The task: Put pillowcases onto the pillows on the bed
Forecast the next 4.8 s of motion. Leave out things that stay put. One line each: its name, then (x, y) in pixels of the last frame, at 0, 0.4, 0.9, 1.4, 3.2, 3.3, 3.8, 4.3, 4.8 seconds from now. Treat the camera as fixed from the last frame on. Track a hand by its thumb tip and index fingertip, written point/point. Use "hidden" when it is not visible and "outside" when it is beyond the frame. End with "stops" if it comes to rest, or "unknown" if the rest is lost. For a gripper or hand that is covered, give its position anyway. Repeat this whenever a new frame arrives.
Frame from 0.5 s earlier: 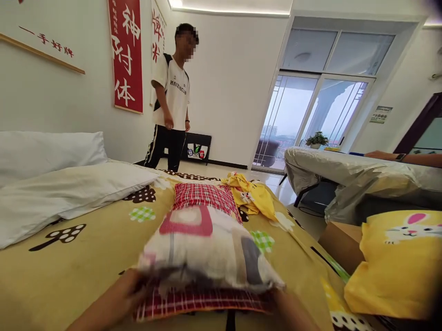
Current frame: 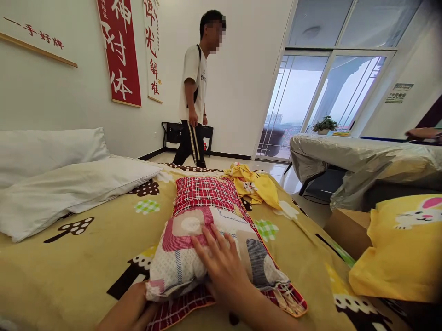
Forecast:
red plaid pillowcase: (206, 200) (206, 198) (205, 196) (205, 195) (212, 199) (214, 204) (211, 199) (204, 201) (210, 203)
white pillow with pink and gray pattern: (211, 248) (223, 221) (219, 240) (222, 229) hidden (212, 241) (214, 230) stops
right hand: (203, 268)/(191, 242) (222, 217)/(212, 206) (210, 253)/(194, 236) (202, 236)/(194, 222) unknown

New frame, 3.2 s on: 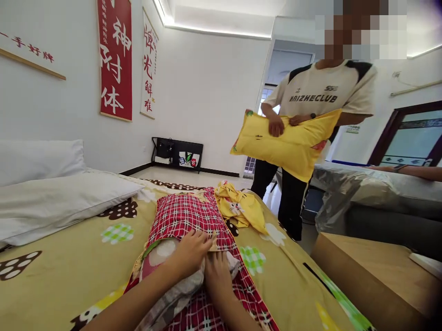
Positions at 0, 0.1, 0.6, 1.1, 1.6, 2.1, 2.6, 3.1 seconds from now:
red plaid pillowcase: (193, 225) (195, 232) (192, 226) (184, 227) (191, 230) (186, 227) (189, 228) (195, 235)
white pillow with pink and gray pattern: hidden (190, 280) (192, 267) (194, 265) (197, 264) (198, 263) (192, 264) (185, 265)
left hand: (204, 250)/(210, 246) (189, 245)/(192, 240) (162, 238)/(164, 243) (158, 250)/(156, 260) (165, 254)/(167, 256) (215, 227)/(218, 229) (217, 245)/(221, 244) (152, 250)/(157, 248)

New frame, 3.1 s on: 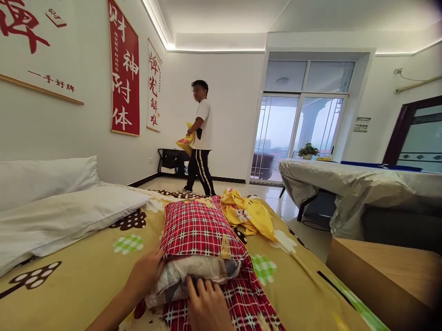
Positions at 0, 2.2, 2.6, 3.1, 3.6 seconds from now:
red plaid pillowcase: (202, 244) (192, 235) (189, 253) (192, 261) (191, 267)
white pillow with pink and gray pattern: (193, 274) (186, 252) stops
left hand: (161, 259)/(166, 258) (149, 275)/(147, 280) (152, 299)/(135, 309) unknown
right hand: (193, 293)/(190, 274) (227, 268)/(231, 265) (232, 279)/(237, 283) (240, 293)/(243, 299) (259, 323)/outside

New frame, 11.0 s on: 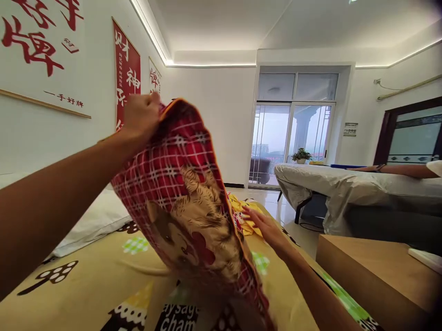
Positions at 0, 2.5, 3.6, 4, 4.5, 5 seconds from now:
red plaid pillowcase: (186, 207) (172, 272) (170, 279) (172, 275) (178, 273) (175, 281)
left hand: (157, 97)/(153, 117) (105, 254)/(99, 260) (225, 249)/(226, 239) (219, 241)/(222, 237) (219, 244)/(223, 240) (220, 252)/(226, 250)
right hand: (247, 216)/(238, 211) (277, 293)/(275, 291) (229, 274)/(232, 281) (221, 267)/(227, 271) (233, 318)/(239, 314) (235, 314)/(237, 322)

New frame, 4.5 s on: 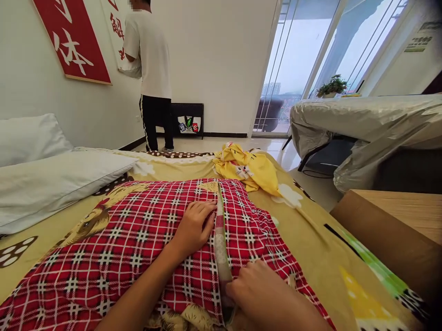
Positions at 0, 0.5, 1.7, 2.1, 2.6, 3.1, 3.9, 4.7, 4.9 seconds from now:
red plaid pillowcase: (162, 244) (160, 251) (167, 249) (163, 248) (160, 241) (153, 243) (167, 250) (157, 236) (152, 231)
white pillow with pink and gray pattern: (221, 244) (221, 244) (221, 244) (221, 244) (221, 244) (221, 244) outside outside (254, 323)
left hand: (213, 216)/(220, 210) (213, 230)/(223, 226) outside/(212, 326) (211, 315)/(218, 316) (224, 204)/(211, 195) (210, 210)/(207, 224) outside (239, 256)/(222, 287) (251, 240)/(231, 237)
right hand: (229, 311)/(238, 307) (233, 304)/(235, 312) (225, 314)/(230, 318) (222, 244)/(223, 242) (232, 224)/(237, 230) (241, 262)/(247, 261) (293, 300)/(264, 279) (276, 285)/(249, 275) (268, 273)/(243, 262)

